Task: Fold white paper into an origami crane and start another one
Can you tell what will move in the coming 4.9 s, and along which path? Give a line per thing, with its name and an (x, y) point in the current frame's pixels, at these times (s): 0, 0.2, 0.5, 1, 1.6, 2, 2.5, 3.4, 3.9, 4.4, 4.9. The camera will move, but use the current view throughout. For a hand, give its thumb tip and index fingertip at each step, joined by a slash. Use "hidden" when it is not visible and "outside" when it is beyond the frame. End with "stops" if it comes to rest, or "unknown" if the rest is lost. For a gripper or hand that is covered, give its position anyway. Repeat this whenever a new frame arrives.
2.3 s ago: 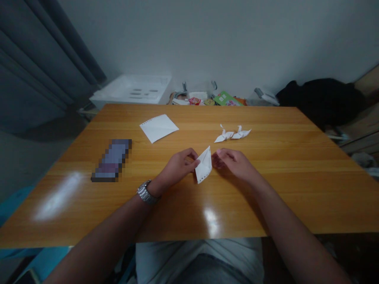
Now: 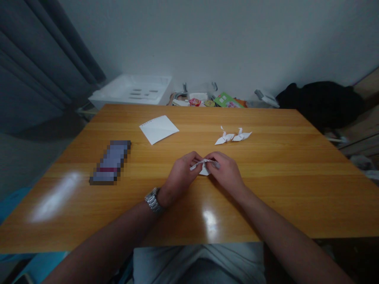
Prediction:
partly folded white origami paper: (204, 166) (204, 166) (203, 164) (206, 166) (204, 163) (207, 165) (203, 163) (206, 170) (203, 174) stops
left hand: (203, 165)/(204, 164) (200, 164)/(202, 162) (197, 162)/(200, 158) (205, 161)/(203, 163) (204, 159)/(201, 161) (205, 159)/(203, 163) (201, 157)/(200, 159) (206, 163)/(203, 164) (207, 163)/(203, 165) stops
right hand: (209, 163)/(205, 163) (209, 163)/(205, 161) (207, 163)/(205, 157) (211, 166)/(204, 160) (212, 163)/(207, 154) (214, 161)/(207, 154) (210, 163)/(207, 152) (210, 161)/(210, 160) (210, 160)/(209, 162) (211, 159)/(211, 160) (215, 154)/(212, 163)

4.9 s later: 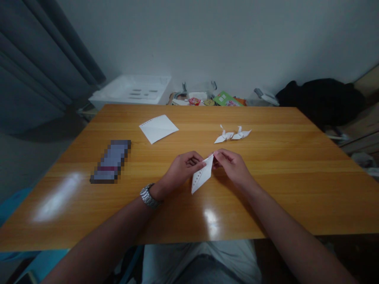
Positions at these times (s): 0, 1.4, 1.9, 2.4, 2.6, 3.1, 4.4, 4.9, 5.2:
partly folded white origami paper: (203, 174) (204, 166) (203, 166) (206, 164) (205, 164) (210, 161) (207, 168) (204, 173) (201, 166)
right hand: (215, 152)/(212, 161) (214, 154)/(211, 161) (209, 160)/(207, 160) (211, 157)/(211, 158) (211, 158)/(210, 159) (216, 153)/(215, 153) (218, 150)/(213, 156) (213, 153)/(211, 160) (205, 162)/(207, 168)

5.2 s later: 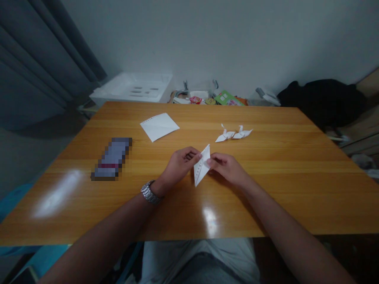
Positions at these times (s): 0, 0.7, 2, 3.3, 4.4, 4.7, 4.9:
left hand: (203, 157)/(202, 159) (203, 154)/(200, 157) (196, 148)/(193, 153) (193, 147)/(191, 151) (204, 168)/(202, 159) (202, 169)/(203, 160) (199, 166)/(203, 159)
right hand: (206, 161)/(207, 167) (201, 167)/(205, 173) (202, 166)/(207, 174) (204, 163)/(203, 163) (209, 161)/(208, 160) (209, 160)/(204, 157) (210, 162)/(204, 161)

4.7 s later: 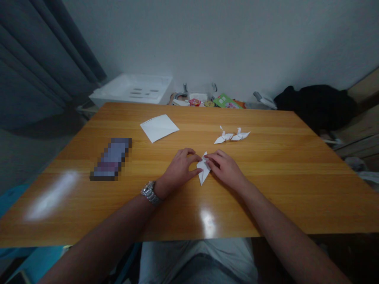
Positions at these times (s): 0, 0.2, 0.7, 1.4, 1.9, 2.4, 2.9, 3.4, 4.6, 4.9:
partly folded white origami paper: (203, 168) (203, 168) (202, 166) (200, 165) (200, 165) (200, 163) (200, 163) (201, 164) (200, 161) (200, 161)
left hand: (201, 170)/(202, 161) (198, 167)/(202, 161) (199, 168)/(202, 164) (197, 167)/(200, 169) (200, 171)/(202, 168) (201, 170)/(201, 169) (201, 168)/(201, 168) (200, 165)/(200, 165) (197, 169)/(201, 162) (194, 169)/(201, 162)
right hand: (208, 161)/(203, 158) (209, 163)/(203, 162) (206, 165)/(207, 165) (205, 169)/(202, 170) (205, 169)/(202, 169) (205, 168)/(203, 169) (204, 166)/(204, 168) (204, 165)/(204, 166) (208, 171)/(200, 164) (208, 170)/(201, 164)

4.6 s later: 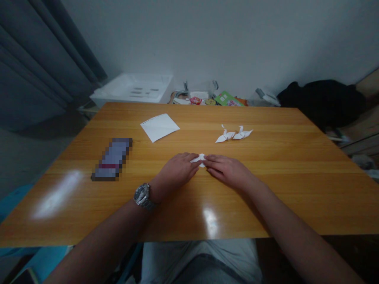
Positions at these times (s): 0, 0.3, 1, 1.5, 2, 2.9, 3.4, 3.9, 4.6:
right hand: (210, 170)/(202, 163) (210, 169)/(202, 163) (211, 170)/(202, 164) (217, 171)/(206, 164) (215, 174)/(206, 163) (208, 181)/(201, 172) (211, 165)/(203, 160) (211, 167)/(205, 161) (210, 167)/(204, 165)

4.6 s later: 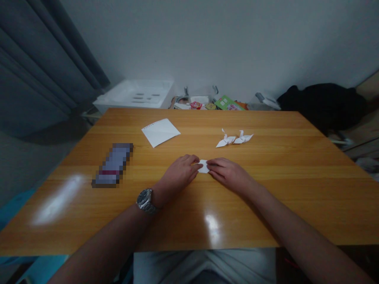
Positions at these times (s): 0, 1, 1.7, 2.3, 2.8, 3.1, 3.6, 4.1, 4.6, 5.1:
left hand: (197, 171)/(202, 167) (204, 173)/(203, 170) (204, 171)/(202, 171) (203, 168)/(204, 164) (204, 167)/(204, 166) (203, 170)/(205, 167) (201, 176)/(206, 167) (199, 177)/(203, 169) (200, 178)/(204, 170) (196, 176)/(202, 172)

